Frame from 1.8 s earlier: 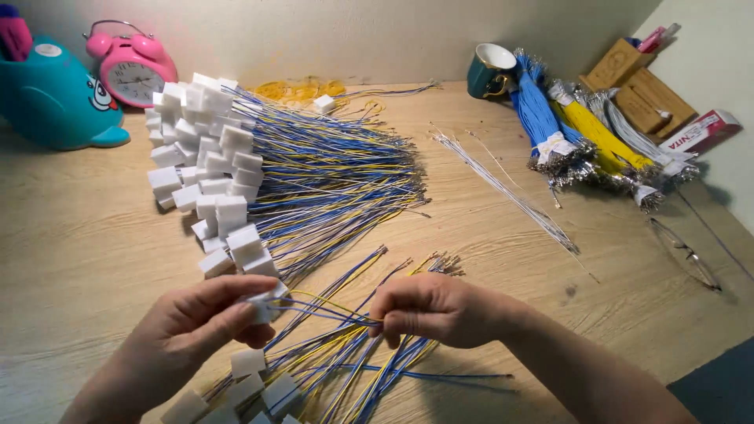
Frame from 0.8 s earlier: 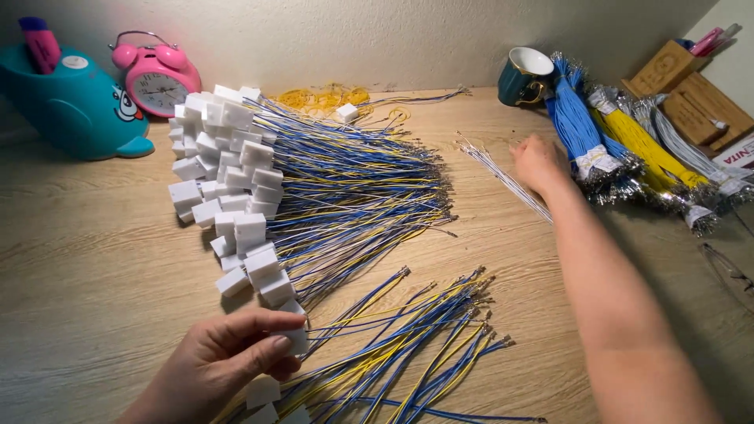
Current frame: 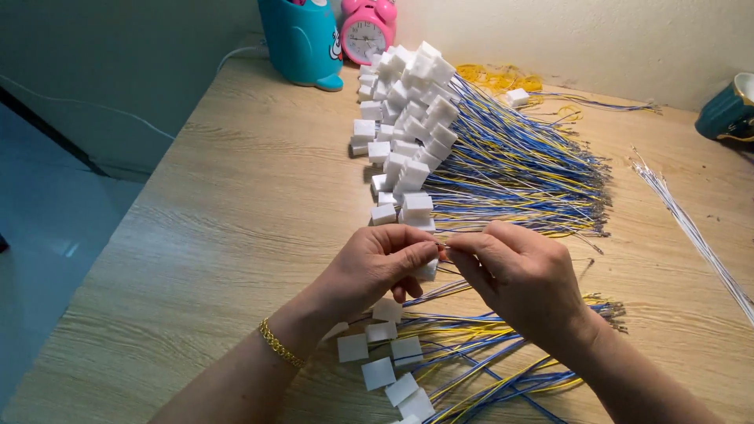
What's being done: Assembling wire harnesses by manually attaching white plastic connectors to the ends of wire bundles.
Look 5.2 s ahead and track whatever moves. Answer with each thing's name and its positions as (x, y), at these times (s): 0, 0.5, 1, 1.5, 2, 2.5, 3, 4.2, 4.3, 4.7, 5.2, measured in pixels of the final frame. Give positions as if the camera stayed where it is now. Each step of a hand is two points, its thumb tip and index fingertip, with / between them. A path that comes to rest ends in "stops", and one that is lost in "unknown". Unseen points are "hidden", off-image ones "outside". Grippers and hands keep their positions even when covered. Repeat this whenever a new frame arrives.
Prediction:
white connector with blue and yellow wires: (426, 267) (427, 276) (419, 245) (425, 248) (426, 251) (430, 258) (430, 257) (438, 267) (436, 266) (432, 254) (434, 258)
single white wire: (449, 245) (457, 258) (490, 233) (484, 241) (491, 241) (490, 249) (499, 248) (483, 251) (483, 251) (476, 242) (469, 242)
left hand: (434, 249)/(441, 255) (436, 255)/(442, 266) (419, 250)/(435, 232) (418, 249)/(437, 233) (419, 252)/(439, 235) (423, 258)/(441, 242) (422, 255)/(439, 239) (434, 265)/(452, 254) (433, 265)/(451, 254) (425, 252)/(444, 238) (426, 255)/(446, 243)
right hand: (451, 251)/(449, 243) (453, 260)/(455, 259) (482, 244)/(482, 246) (479, 254)/(477, 256) (483, 249)/(483, 254) (472, 254)/(476, 259) (478, 255)/(481, 263) (463, 260)/(469, 265) (462, 261)/(466, 265) (462, 256)/(463, 258) (458, 257)/(463, 259)

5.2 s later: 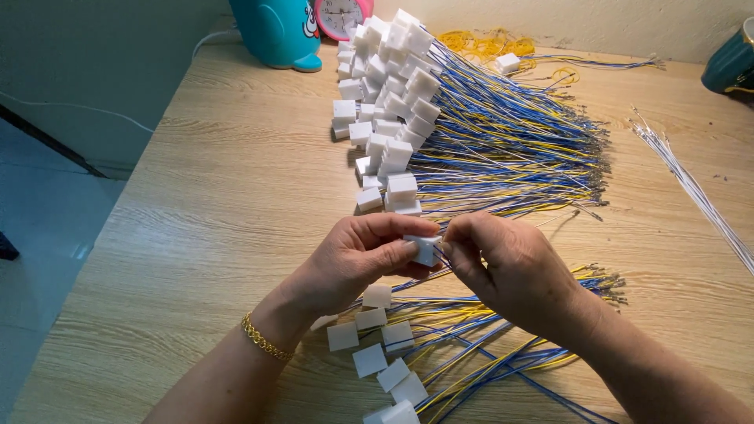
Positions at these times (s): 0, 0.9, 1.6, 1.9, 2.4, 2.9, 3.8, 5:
white connector with blue and yellow wires: (423, 250) (422, 254) (421, 259) (393, 225) (409, 249) (392, 247) (397, 247) (421, 245)
single white wire: (442, 244) (443, 248) (439, 252) (471, 228) (439, 242) (429, 245) (436, 249) (443, 261)
left hand: (415, 248)/(436, 234) (413, 249)/(435, 238) (415, 255)/(440, 244) (386, 229)/(405, 214) (412, 240)/(424, 234) (419, 245)/(422, 249) (429, 248)/(426, 246) (426, 253)/(437, 257)
right hand: (449, 248)/(454, 249) (449, 249)/(455, 249) (447, 257)/(450, 252) (484, 233)/(480, 238) (450, 242)/(452, 247) (436, 248)/(437, 245) (441, 252)/(445, 254) (452, 261)/(450, 262)

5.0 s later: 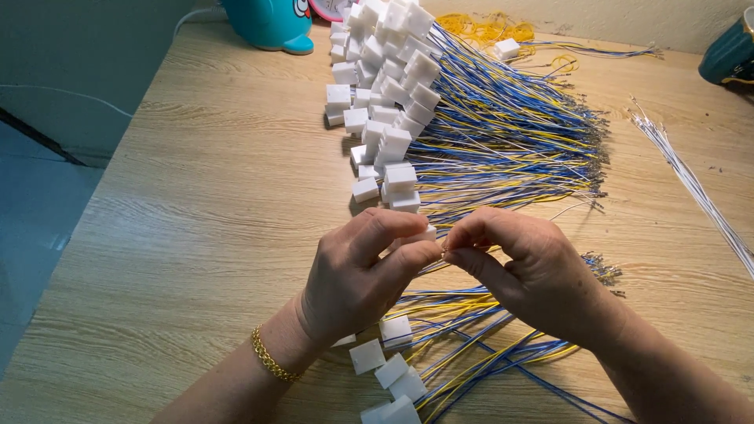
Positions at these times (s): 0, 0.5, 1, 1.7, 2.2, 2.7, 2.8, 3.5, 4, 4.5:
white connector with blue and yellow wires: (422, 236) (427, 238) (435, 246) (410, 234) (410, 227) (412, 230) (413, 233) (420, 238) (426, 240) (427, 240)
single white wire: (444, 252) (447, 255) (450, 260) (446, 229) (459, 226) (461, 225) (457, 228) (453, 230) (453, 235) (453, 236)
left hand: (427, 244)/(438, 249) (434, 245)/(440, 252) (439, 257)/(443, 261) (421, 233)/(426, 228) (399, 216)/(419, 209) (398, 216)/(420, 211) (401, 218)/(423, 213) (406, 225)/(428, 219) (413, 230)/(433, 220) (414, 234)/(432, 222)
right hand: (453, 253)/(451, 253) (456, 252)/(457, 253) (452, 262)/(462, 269) (457, 236)/(457, 234) (469, 232)/(473, 242) (473, 229)/(477, 240) (466, 234)/(470, 244) (462, 233)/(467, 243) (461, 236)/(465, 243) (464, 237)/(471, 246)

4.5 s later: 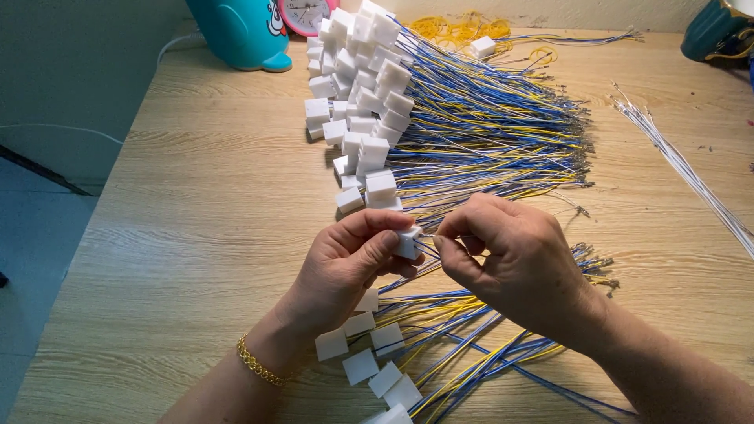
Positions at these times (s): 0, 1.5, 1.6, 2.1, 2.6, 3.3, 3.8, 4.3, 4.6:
white connector with blue and yellow wires: (408, 243) (408, 244) (408, 244) (410, 249) (405, 245) (393, 140) (381, 63) (366, 83) (366, 79)
single white wire: (430, 237) (425, 236) (425, 237) (423, 240) (416, 238) (476, 166) (483, 99) hidden hidden
left hand: (394, 238)/(411, 224) (394, 237)/(412, 228) (395, 238)/(412, 229) (397, 240)/(413, 234) (389, 235)/(406, 230) (386, 138)/(395, 117) (381, 49)/(378, 47) (360, 104)/(360, 81) (357, 206)/(366, 184)
right hand: (441, 237)/(448, 245) (434, 243)/(439, 248) (433, 242)/(437, 248) (430, 243)/(434, 246) (426, 244)/(427, 243) (502, 176)/(488, 172) (526, 123)/(523, 112) (545, 165)/(544, 138) (413, 299)/(417, 292)

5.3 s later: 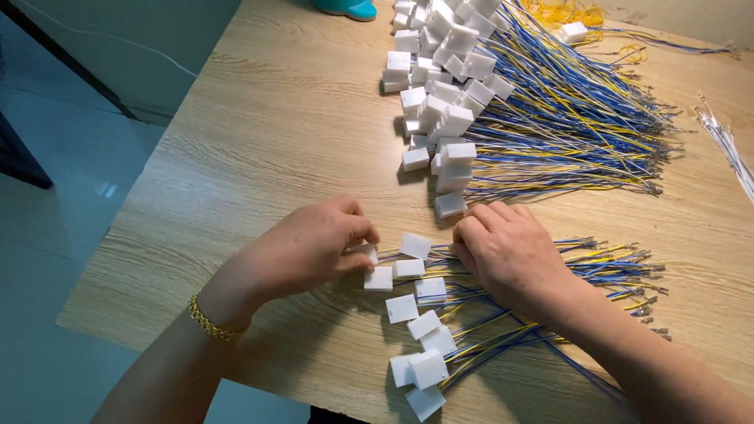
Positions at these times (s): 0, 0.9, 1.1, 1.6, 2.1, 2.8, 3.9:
white connector with blue and yellow wires: (363, 256) (470, 156) (466, 160) (473, 165) (463, 216) (466, 215) (472, 222)
left hand: (373, 268)/(369, 247) (467, 171)/(485, 150) (465, 178)/(479, 149) (458, 163)/(473, 147) (454, 213)/(471, 203) (454, 212)/(473, 202) (461, 217)/(482, 210)
right hand: (456, 240)/(468, 239) (599, 201)/(592, 202) (608, 202)/(595, 188) (608, 202)/(605, 187) outside (740, 172)/(746, 180) outside

